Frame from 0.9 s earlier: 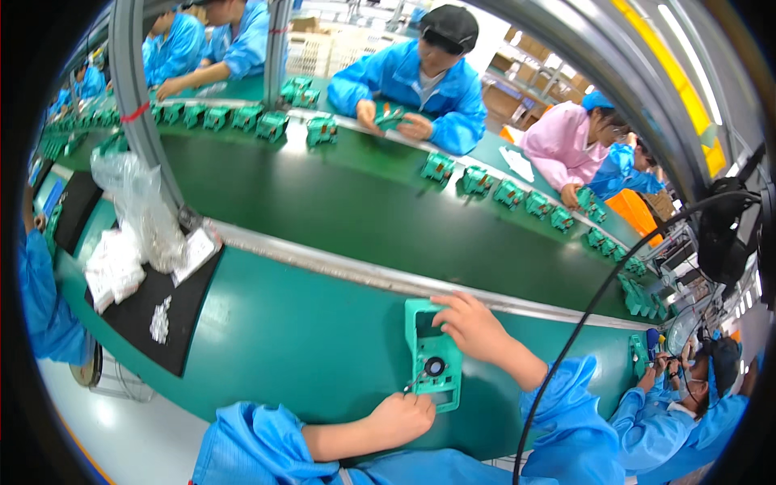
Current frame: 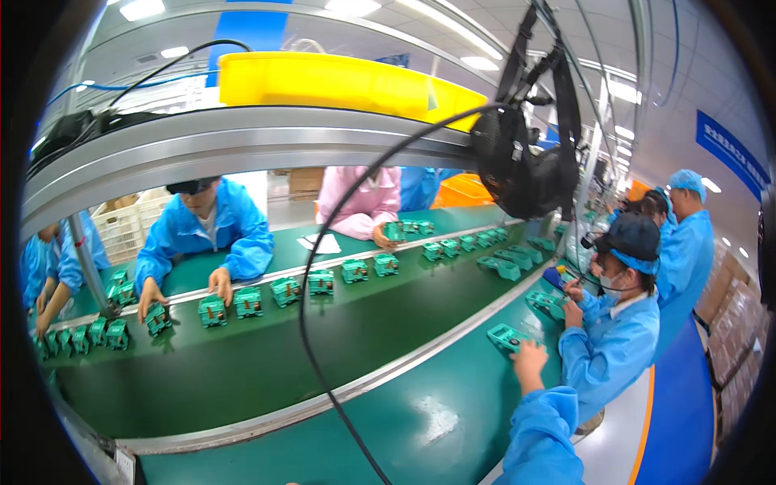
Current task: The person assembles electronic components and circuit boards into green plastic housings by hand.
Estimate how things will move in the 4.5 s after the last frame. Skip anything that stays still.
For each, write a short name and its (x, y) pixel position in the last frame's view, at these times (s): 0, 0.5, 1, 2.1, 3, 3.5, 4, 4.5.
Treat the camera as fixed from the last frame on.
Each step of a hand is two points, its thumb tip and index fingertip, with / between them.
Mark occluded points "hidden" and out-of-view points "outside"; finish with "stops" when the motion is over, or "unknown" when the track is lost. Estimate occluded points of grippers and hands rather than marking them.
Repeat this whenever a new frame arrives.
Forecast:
left hand: outside outside/(260, 483) outside/(261, 476) outside outside outside outside outside
right hand: (509, 355)/(517, 346) outside outside outside outside/(289, 484) outside outside outside

